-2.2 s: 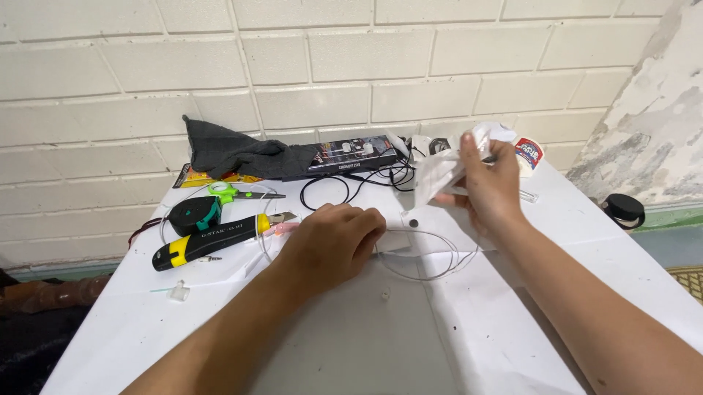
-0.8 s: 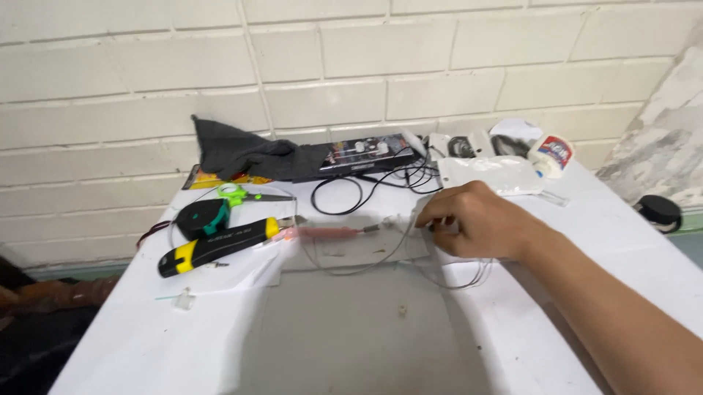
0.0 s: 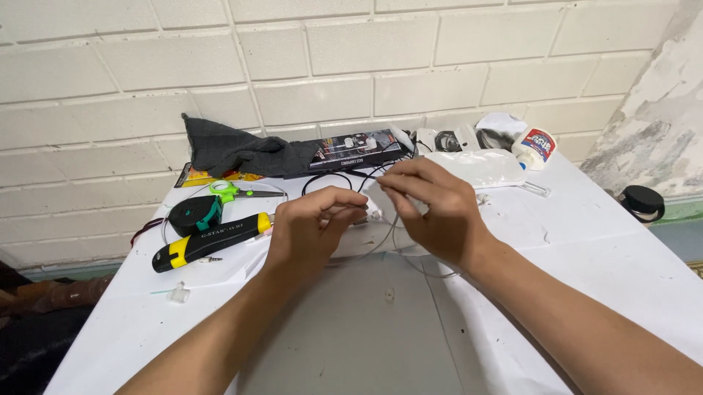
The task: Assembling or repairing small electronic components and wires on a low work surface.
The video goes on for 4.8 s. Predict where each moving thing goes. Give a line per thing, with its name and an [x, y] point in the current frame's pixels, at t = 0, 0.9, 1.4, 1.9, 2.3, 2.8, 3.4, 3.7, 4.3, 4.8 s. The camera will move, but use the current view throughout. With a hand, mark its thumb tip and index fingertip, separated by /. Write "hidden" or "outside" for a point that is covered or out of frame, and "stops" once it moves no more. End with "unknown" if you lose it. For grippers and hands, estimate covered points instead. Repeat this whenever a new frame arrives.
gray silicone ear tip: [381, 185] [363, 205] [367, 203] [371, 209] [371, 206] [370, 205] [364, 204] [364, 203] [362, 205] [370, 215]
left hand: [358, 207]/[369, 202] [359, 202]/[368, 197] [360, 199]/[359, 196] [364, 203]/[360, 207] [361, 202]/[373, 199] [363, 201]/[372, 197] [363, 203]/[356, 201] [362, 204]/[354, 203] [362, 205]/[355, 204] [367, 223]/[366, 228]
right hand: [392, 183]/[380, 178] [371, 208]/[373, 196] [378, 209]/[383, 176] [383, 206]/[396, 173] [385, 204]/[396, 175] [379, 211]/[390, 177] [377, 211]/[374, 185] [378, 213]/[371, 181] [378, 208]/[367, 187] [379, 221]/[367, 184]

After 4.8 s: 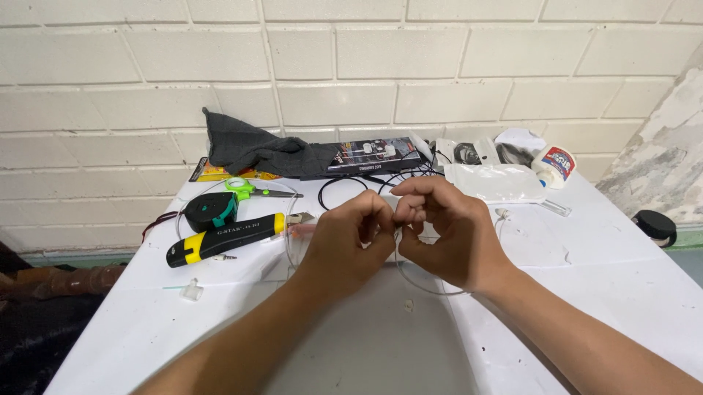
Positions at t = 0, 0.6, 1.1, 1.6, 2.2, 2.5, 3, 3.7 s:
left hand: [389, 231]/[389, 236] [393, 218]/[378, 224] [394, 221]/[379, 226] [388, 218]/[371, 212] [394, 222]/[394, 241] [386, 213]/[383, 231] [385, 214]/[385, 225] [391, 219]/[397, 213]
right hand: [401, 230]/[393, 192] [394, 228]/[381, 209] [394, 230]/[383, 213] [399, 221]/[394, 203] [404, 233]/[410, 189] [405, 230]/[411, 189] [405, 224]/[413, 192] [399, 226]/[406, 186]

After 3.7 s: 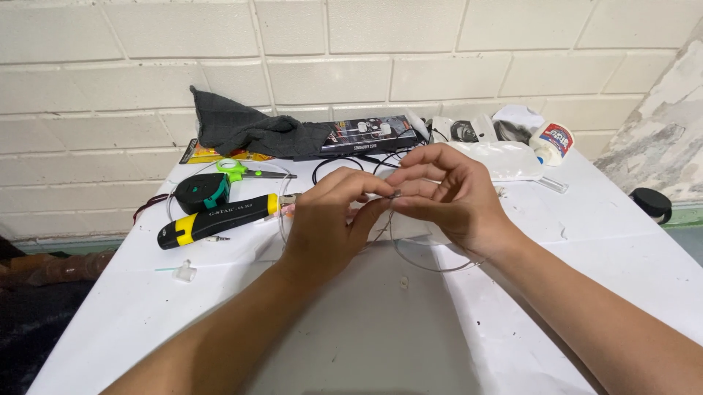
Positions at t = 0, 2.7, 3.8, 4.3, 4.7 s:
white wired earphones: [400, 248] [420, 249] stops
gray silicone ear tip: [394, 195] hidden [405, 187] [379, 216] [379, 216]
left hand: [388, 197]/[394, 191] [367, 391]/[373, 393] [405, 200]/[395, 186] [380, 186]/[386, 183] [369, 194]/[376, 195]
right hand: [396, 205]/[403, 163] [418, 187]/[415, 174] [418, 179]/[407, 169] [421, 173]/[413, 167] [448, 156]/[429, 154]

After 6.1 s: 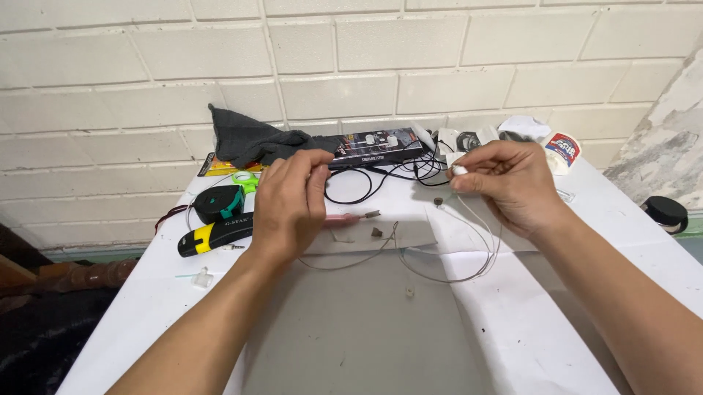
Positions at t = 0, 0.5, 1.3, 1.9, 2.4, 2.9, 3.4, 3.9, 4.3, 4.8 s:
white wired earphones: [420, 252] [416, 253] [405, 256] stops
gray silicone ear tip: [438, 201] [437, 200] [435, 200] [413, 197] [390, 200] [389, 191] [386, 191] [387, 202] [392, 202] [394, 196]
left hand: [324, 166]/[330, 160] [351, 187]/[355, 185] [370, 224]/[378, 220] [381, 215]/[388, 203] [387, 202]/[385, 201] [384, 193]/[382, 192] [378, 191]/[379, 195] [376, 193]/[380, 206] [381, 196]/[383, 207] [386, 204]/[395, 193]
right hand: [453, 186]/[460, 160] [423, 219]/[424, 195] [443, 205]/[436, 196] [415, 208]/[415, 182] [395, 204]/[401, 175] [393, 201]/[401, 160] [391, 199]/[404, 155] [389, 208]/[408, 173] [398, 200]/[410, 176] [394, 201]/[402, 177]

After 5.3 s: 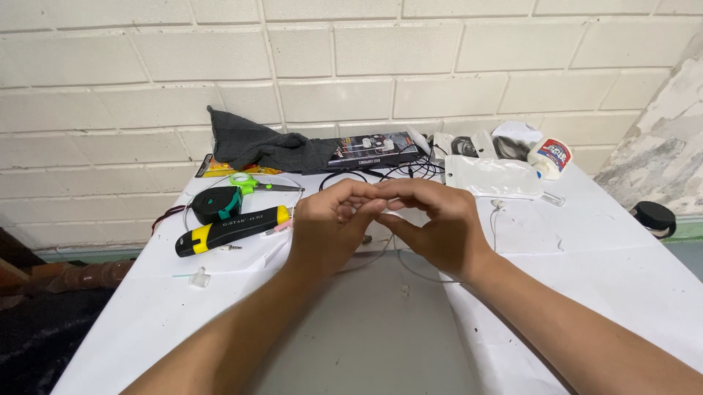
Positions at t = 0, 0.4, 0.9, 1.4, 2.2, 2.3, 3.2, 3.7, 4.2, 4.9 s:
gray silicone ear tip: [382, 204] [381, 198] [381, 199] [393, 191] [412, 169] [417, 167] [384, 196] stops
pink toothbrush: [281, 227] [281, 227] [281, 227] [281, 227] [350, 214] [347, 215] [358, 205] stops
left hand: [385, 202]/[382, 201] [377, 202]/[377, 199] [377, 197]/[376, 213] [366, 194]/[368, 198] [353, 210]/[350, 205] [350, 216]/[345, 211] [383, 199]/[373, 198] [379, 197]/[374, 195] [382, 199]/[384, 187] [377, 196]/[379, 194]
right hand: [382, 212]/[378, 190] [394, 198]/[383, 198] [382, 211]/[378, 192] [397, 194]/[395, 187] [422, 180]/[418, 168] [427, 179]/[421, 166] [391, 209]/[393, 173] [397, 219]/[388, 184] [393, 206]/[396, 182] [397, 200]/[392, 185]

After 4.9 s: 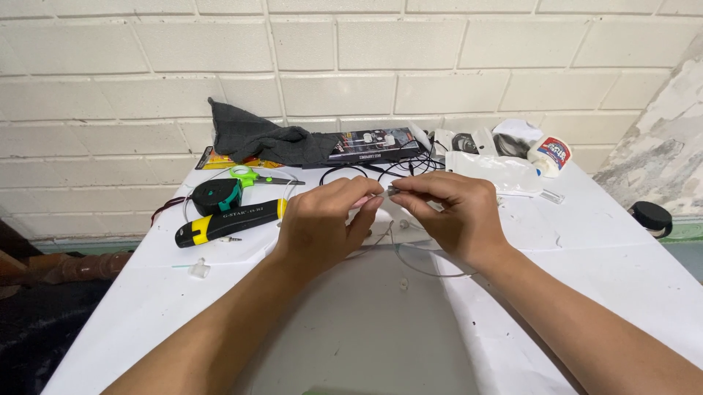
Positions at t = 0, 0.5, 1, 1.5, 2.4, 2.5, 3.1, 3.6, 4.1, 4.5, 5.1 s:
pink toothbrush: [360, 201] [361, 204] [360, 204] [355, 204] [360, 204] [363, 204] [363, 206] [367, 206] [375, 209] stops
left hand: [380, 192]/[382, 190] [382, 195]/[381, 198] [380, 195]/[378, 200] [377, 192]/[376, 196] [382, 191]/[381, 195] [384, 193]/[382, 196] [380, 196]/[382, 199] [381, 197]/[379, 203] [387, 204]/[389, 205] [384, 197]/[382, 200] [383, 200]/[384, 207]
right hand: [399, 197]/[395, 182] [401, 194]/[398, 179] [397, 186]/[398, 172] [395, 192]/[395, 176] [404, 193]/[399, 181] [401, 195]/[396, 183] [397, 197]/[395, 194] [394, 199]/[390, 203] [393, 190]/[397, 218] [404, 183]/[399, 220] [403, 187]/[405, 219]

